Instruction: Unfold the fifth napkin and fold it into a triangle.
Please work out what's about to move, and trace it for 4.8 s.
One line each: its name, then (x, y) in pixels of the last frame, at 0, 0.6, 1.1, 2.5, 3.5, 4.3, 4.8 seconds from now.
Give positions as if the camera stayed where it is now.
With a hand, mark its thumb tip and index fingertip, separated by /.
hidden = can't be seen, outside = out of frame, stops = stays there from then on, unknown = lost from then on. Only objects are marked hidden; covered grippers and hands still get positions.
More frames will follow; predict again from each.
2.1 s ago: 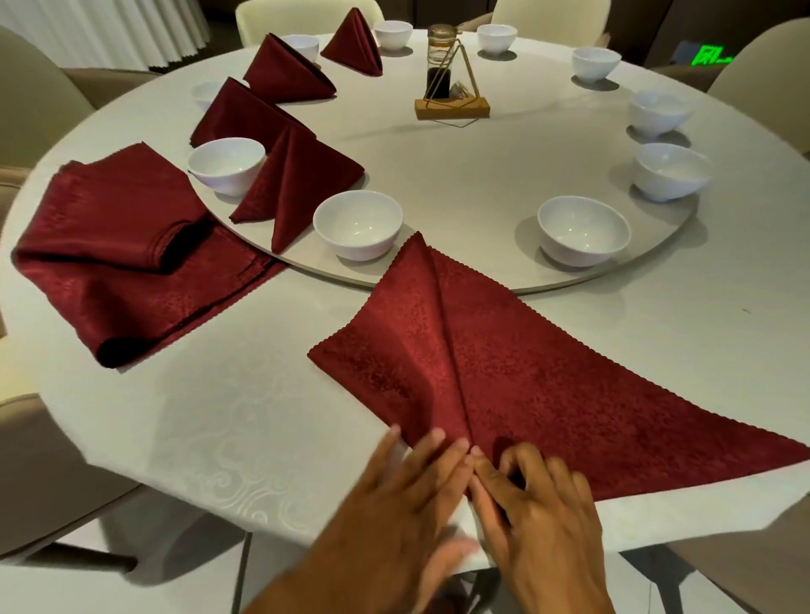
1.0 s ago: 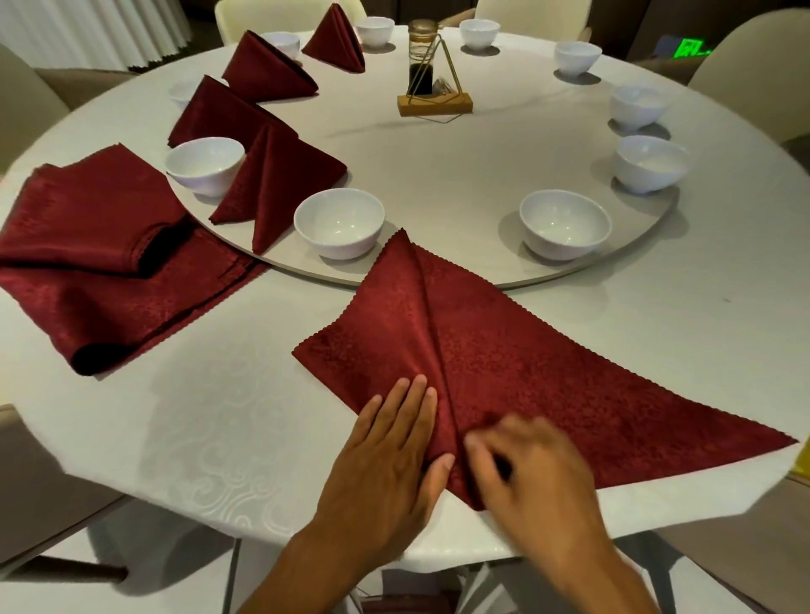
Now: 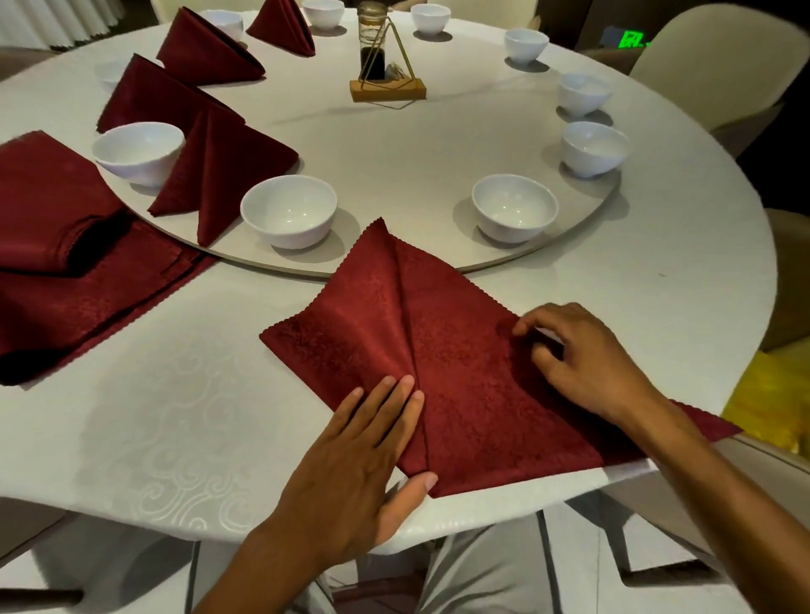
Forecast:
dark red cloth napkin: (456, 367) (451, 364) (408, 342) (408, 346) (403, 427) (410, 430) (402, 424)
left hand: (431, 474)/(415, 397) (435, 494)/(428, 417) (434, 500)/(444, 433) (418, 474)/(422, 407) (391, 322)/(396, 323) (396, 338)/(398, 292) (380, 307)/(382, 300)
right hand: (550, 363)/(524, 344) (659, 340)/(644, 318) (408, 257)/(400, 222) (452, 452)/(434, 389) (493, 376)/(489, 374) (496, 377)/(491, 328) (410, 308)/(412, 305)

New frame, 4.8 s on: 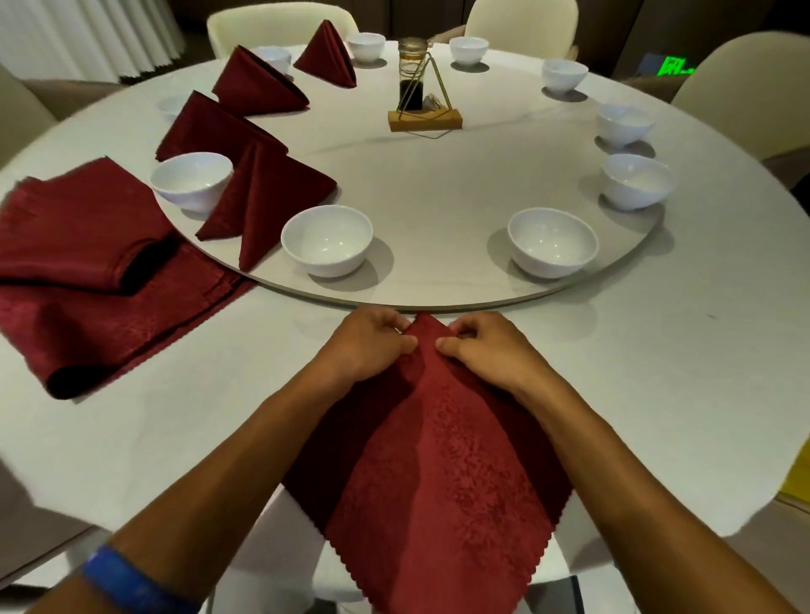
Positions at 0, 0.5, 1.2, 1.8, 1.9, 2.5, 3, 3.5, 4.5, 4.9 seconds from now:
dark red cloth napkin: (428, 462) (431, 460) (425, 390) (428, 422) (440, 411) (436, 404) (439, 399) (460, 392) (452, 381) (443, 393)
left hand: (411, 339)/(412, 332) (395, 340)/(400, 331) (370, 325)/(386, 310) (376, 475)/(386, 453) (398, 475)/(406, 452) (294, 431)/(313, 417) (389, 437)/(395, 375) (447, 414)/(454, 358) (433, 409)/(441, 363) (435, 359)/(428, 353)
right hand: (440, 341)/(443, 338) (458, 353)/(456, 346) (480, 332)/(463, 312) (511, 452)/(484, 426) (496, 439)/(477, 406) (445, 497)/(453, 449) (446, 486)/(456, 449) (439, 491)/(448, 457) (442, 445)/(468, 385) (440, 443)/(470, 401)

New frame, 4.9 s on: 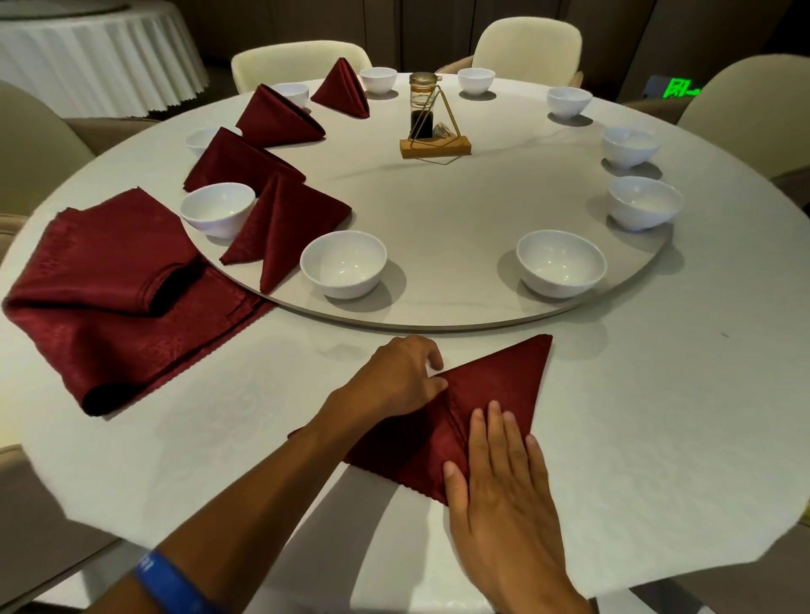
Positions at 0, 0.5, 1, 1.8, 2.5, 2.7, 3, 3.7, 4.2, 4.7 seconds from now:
dark red cloth napkin: (456, 411) (449, 416) (460, 464) (439, 406) (454, 393) (442, 406) (437, 403) (468, 442) (449, 431) (442, 433)
left hand: (447, 378)/(440, 372) (439, 377)/(441, 383) (441, 446)/(463, 371) (376, 464)/(382, 420) (418, 431)/(419, 379) (416, 433)/(421, 385) (410, 388)/(405, 377) (438, 422)/(437, 372) (418, 429)/(421, 377) (401, 449)/(408, 397)
right hand: (453, 461)/(483, 420) (451, 463)/(483, 409) (490, 442)/(466, 432) (521, 442)/(512, 424) (421, 415)/(434, 362) (496, 428)/(503, 373) (486, 436)/(484, 404) (470, 413)/(452, 398) (488, 378)/(477, 358) (476, 405)/(474, 374)

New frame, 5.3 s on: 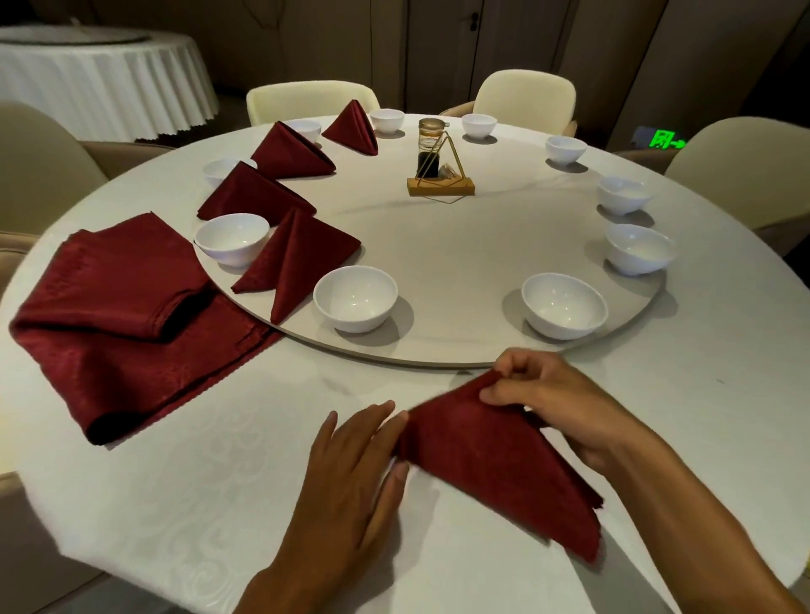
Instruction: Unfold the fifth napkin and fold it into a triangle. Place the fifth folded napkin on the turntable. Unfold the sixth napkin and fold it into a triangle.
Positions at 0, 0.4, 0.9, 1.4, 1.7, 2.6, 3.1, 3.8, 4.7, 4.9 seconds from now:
dark red cloth napkin: (500, 456) (462, 315) (457, 283) (306, 254) stops
dark red cloth napkin: (162, 367) (162, 367) (162, 367) (162, 367) (162, 367) (162, 367) (249, 460) (306, 479) (420, 528) (429, 525)
dark red cloth napkin: (114, 281) (114, 281) (114, 281) (114, 281) (114, 281) (116, 316) (79, 367) (114, 360) (119, 336) (119, 336)
left hand: (409, 461)/(414, 408) (463, 330)/(448, 317) (435, 330)/(424, 309) (463, 387)/(449, 345) (391, 379)/(381, 350) (132, 405)/(137, 391) (247, 412)/(260, 386) (178, 368)/(168, 332) (301, 462)/(303, 421) (317, 426)/(309, 415)
right hand: (480, 381)/(501, 375) (463, 255)/(479, 258) (479, 316)/(491, 305) (534, 406)/(534, 389) (538, 372)/(540, 350) (366, 401)/(383, 357) (269, 546)/(270, 568) (516, 491)/(509, 488) (510, 486)/(507, 486) (522, 412)/(522, 415)

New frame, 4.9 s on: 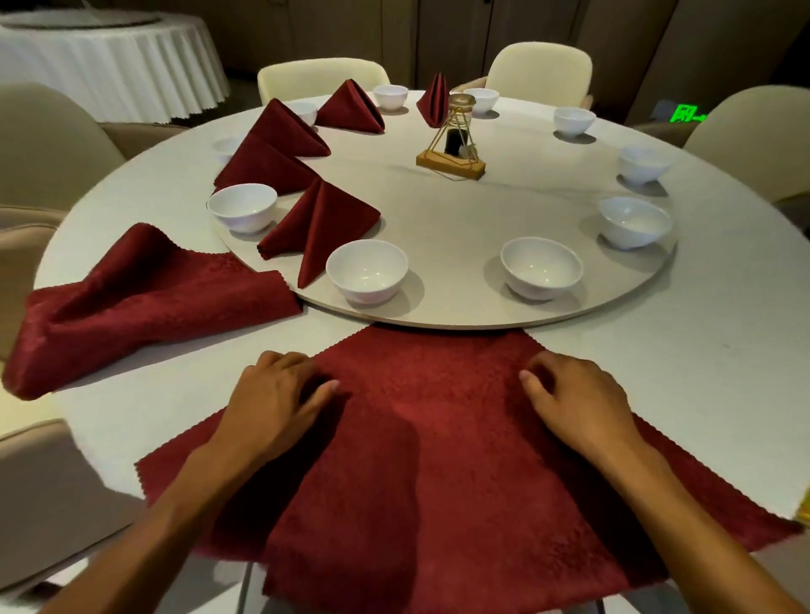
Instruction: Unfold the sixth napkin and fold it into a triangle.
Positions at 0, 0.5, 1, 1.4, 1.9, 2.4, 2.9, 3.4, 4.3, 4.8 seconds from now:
dark red cloth napkin: (437, 468) (447, 450) (449, 374) (450, 408) (463, 434) (445, 436) (444, 441) (442, 434) (447, 402) (449, 412)
left hand: (332, 380)/(325, 372) (327, 354)/(327, 346) (395, 447)/(393, 416) (359, 538)/(347, 539) (397, 473)/(409, 417) (382, 362)/(378, 349) (383, 334)/(385, 331) (387, 326)/(390, 320) (461, 499)/(455, 443) (471, 498)/(462, 442)
right hand: (525, 368)/(526, 373) (573, 333)/(577, 339) (519, 415)/(513, 391) (557, 581)/(555, 570) (563, 428)/(555, 399) (459, 352)/(468, 315) (441, 326)/(455, 295) (446, 324)/(459, 295) (646, 473)/(659, 422) (688, 480)/(709, 437)

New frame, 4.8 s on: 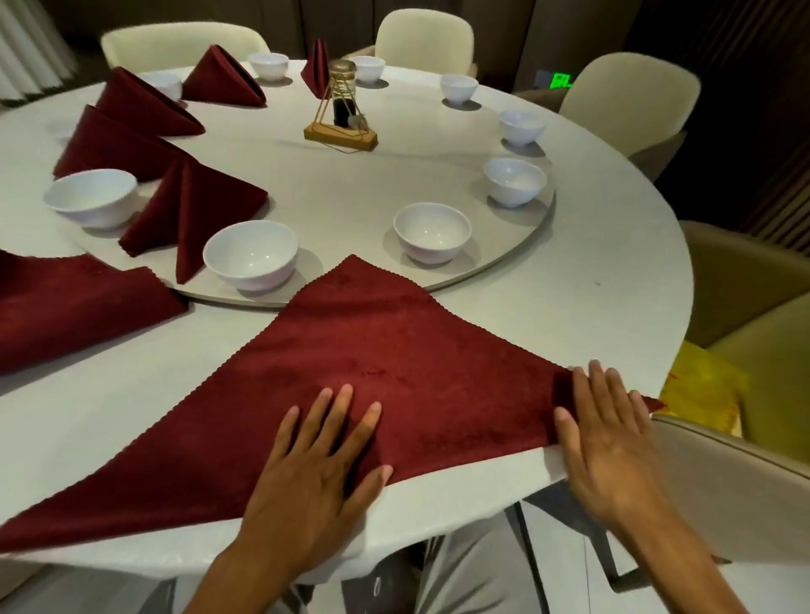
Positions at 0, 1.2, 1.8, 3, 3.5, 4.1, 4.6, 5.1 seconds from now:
dark red cloth napkin: (348, 386) (372, 376) (429, 368) (420, 372) (412, 368) (399, 368) (402, 365) (363, 352)
left hand: (384, 465)/(374, 414) (67, 357)/(74, 335) (327, 254)/(332, 229) (245, 358)/(247, 352) (350, 480)/(346, 424) (382, 460)/(365, 412) (412, 478)/(369, 415) (414, 498)/(396, 425)
right hand: (565, 403)/(582, 363) (306, 499)/(328, 453) (371, 457)/(373, 442) (387, 446)/(380, 439) (391, 455)/(383, 442) (461, 480)/(424, 430) (594, 297)/(578, 284) (362, 259)/(364, 257)

